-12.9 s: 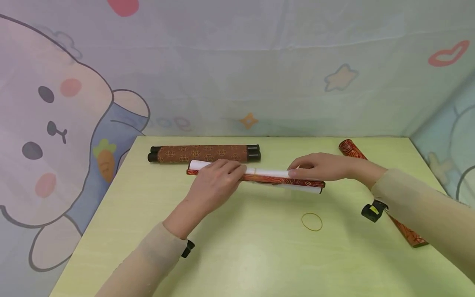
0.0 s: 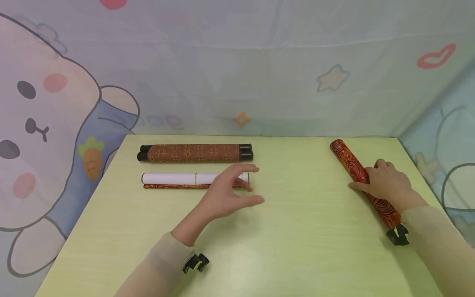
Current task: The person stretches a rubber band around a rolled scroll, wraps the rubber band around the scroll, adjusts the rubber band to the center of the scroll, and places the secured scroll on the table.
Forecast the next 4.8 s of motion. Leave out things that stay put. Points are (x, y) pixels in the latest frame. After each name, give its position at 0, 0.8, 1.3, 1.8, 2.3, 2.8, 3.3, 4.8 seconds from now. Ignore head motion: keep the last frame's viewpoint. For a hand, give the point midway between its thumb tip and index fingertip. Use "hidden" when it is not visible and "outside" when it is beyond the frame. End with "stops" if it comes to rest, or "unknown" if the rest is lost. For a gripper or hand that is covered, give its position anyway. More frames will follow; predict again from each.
red patterned rolled scroll: (369, 188) (371, 186) (374, 182) (371, 185) (365, 181) (358, 183) (350, 186) (341, 191)
right hand: (351, 180) (356, 181) (355, 182) (351, 180) (344, 175) (334, 178) (328, 188) (321, 196)

